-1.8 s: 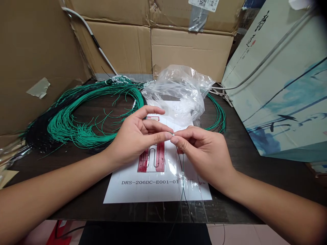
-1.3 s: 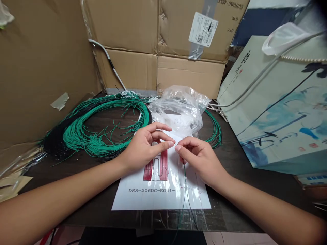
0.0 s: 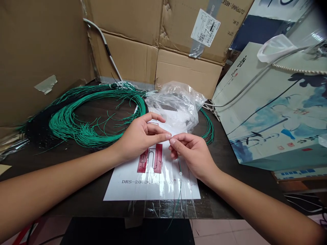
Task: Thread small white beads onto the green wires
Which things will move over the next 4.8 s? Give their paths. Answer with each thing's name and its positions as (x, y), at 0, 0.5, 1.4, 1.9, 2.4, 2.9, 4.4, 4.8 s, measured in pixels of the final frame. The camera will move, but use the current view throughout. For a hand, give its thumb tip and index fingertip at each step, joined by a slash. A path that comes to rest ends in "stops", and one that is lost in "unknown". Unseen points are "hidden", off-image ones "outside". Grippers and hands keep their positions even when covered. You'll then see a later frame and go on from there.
green and black wire pair: (180, 170) (183, 170) (192, 177) (192, 167) (192, 169) (192, 173) (186, 170) (186, 169)
small white bead: hidden hidden hidden (173, 125) (172, 139) stops
left hand: (172, 134)/(164, 123) (173, 138)/(168, 127) (184, 116)/(180, 115) (175, 128)/(172, 125) (170, 142)/(171, 140) (172, 144)/(172, 143) (174, 140)/(167, 136) (174, 141)/(167, 137)
right hand: (170, 140)/(169, 143) (171, 140)/(172, 145) (183, 138)/(180, 142) (186, 131)/(182, 137) (176, 143)/(181, 148) (176, 147)/(181, 151) (175, 144)/(179, 151) (175, 144)/(180, 151)

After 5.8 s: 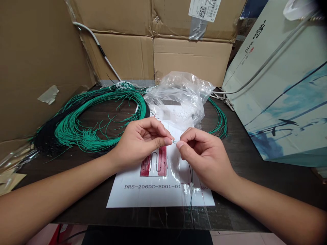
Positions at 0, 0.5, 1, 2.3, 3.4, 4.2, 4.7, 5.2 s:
green and black wire pair: (192, 174) (192, 174) (191, 178) (189, 177) (186, 169) (193, 166) (184, 171) (187, 170)
small white bead: (173, 140) (173, 141) (173, 140) (173, 141) (173, 139) (187, 150) hidden hidden
left hand: (174, 141)/(165, 138) (174, 142)/(166, 138) (174, 142)/(166, 139) (177, 144)/(166, 139) (168, 134)/(167, 131) (152, 115)/(150, 108) (168, 130)/(160, 116) (169, 134)/(163, 115)
right hand: (177, 145)/(182, 152) (177, 145)/(183, 152) (177, 146)/(181, 153) (178, 147)/(184, 155) (174, 143)/(176, 147) (181, 143)/(185, 150) (170, 138)/(171, 143) (175, 137)/(177, 143)

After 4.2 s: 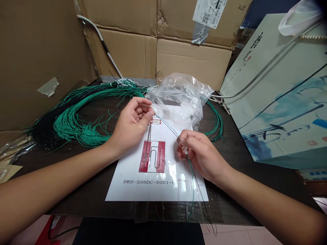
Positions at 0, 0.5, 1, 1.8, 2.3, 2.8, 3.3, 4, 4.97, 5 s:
green and black wire pair: (190, 163) (182, 168) (185, 167) (186, 167) (189, 177) (192, 171) (197, 174) stops
left hand: (154, 114)/(152, 107) (168, 129)/(162, 115) (170, 133)/(165, 114) (170, 129)/(168, 116) (175, 114)/(176, 114) (176, 114)/(178, 114) (171, 139)/(170, 138) (174, 143)/(177, 141) (176, 144)/(176, 144) (176, 144)/(176, 144)
right hand: (180, 141)/(183, 148) (170, 137)/(170, 142) (174, 136)/(176, 142) (171, 136)/(173, 143) (174, 139)/(174, 144) (179, 132)/(179, 138) (176, 139)/(178, 145) (176, 147)/(184, 150) (174, 151)/(181, 152) (175, 151)/(182, 152)

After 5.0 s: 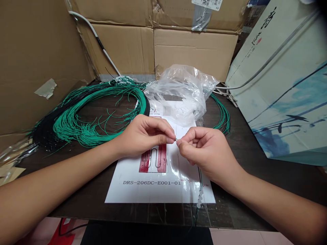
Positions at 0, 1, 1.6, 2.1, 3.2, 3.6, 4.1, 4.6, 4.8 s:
green and black wire pair: (199, 175) (198, 175) (196, 173) (189, 165) (189, 167) (190, 169) stops
small white bead: (175, 140) (177, 139) (175, 135) (176, 130) stops
left hand: (176, 141)/(175, 141) (174, 141)/(159, 142) (174, 140)/(163, 139) (176, 134)/(166, 128) (174, 131)/(167, 128) (175, 132)/(167, 130) stops
right hand: (175, 149)/(183, 150) (178, 145)/(185, 149) (174, 139)/(179, 144) (170, 136)/(178, 140) (178, 131)/(182, 139) (178, 136)/(183, 142) (178, 134)/(183, 142) stops

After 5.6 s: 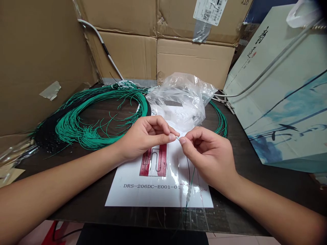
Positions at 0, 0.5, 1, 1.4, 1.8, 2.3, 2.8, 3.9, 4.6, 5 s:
green and black wire pair: (191, 176) (190, 177) (188, 175) (190, 173) (190, 174) (185, 169) (182, 173) (185, 169) (190, 168) (191, 175)
left hand: (176, 139)/(167, 136) (177, 139)/(167, 137) (175, 137)/(167, 135) (177, 138)/(167, 136) (178, 137)/(167, 138) (177, 137)/(168, 127) (168, 120)/(163, 113) (175, 131)/(168, 123) (178, 124)/(171, 118) (180, 113)/(178, 113)
right hand: (180, 141)/(184, 147) (180, 142)/(183, 148) (178, 140)/(180, 145) (180, 141)/(180, 145) (181, 142)/(181, 145) (172, 139)/(176, 139) (171, 137)/(178, 145) (173, 132)/(174, 138) (176, 129)/(175, 135) (174, 138)/(175, 143)

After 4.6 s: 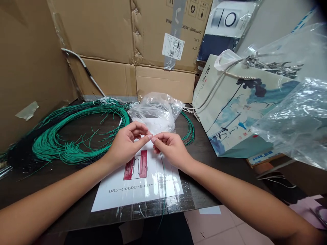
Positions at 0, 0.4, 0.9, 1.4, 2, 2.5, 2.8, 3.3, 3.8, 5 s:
left hand: (153, 135)/(148, 131) (158, 126)/(157, 125) (157, 128)/(156, 129) (159, 135)/(158, 134) (153, 139)/(155, 138) (152, 137)/(153, 138) (154, 140)/(153, 139) (155, 143)/(154, 142) (155, 144)/(152, 144) (157, 143)/(146, 144)
right hand: (151, 139)/(152, 144) (151, 146)/(153, 150) (152, 146)/(154, 149) (157, 137)/(156, 141) (156, 140)/(158, 146) (155, 141)/(157, 147) (153, 142)/(157, 148) (151, 143)/(158, 149) (151, 144)/(158, 149) (157, 146)/(158, 149)

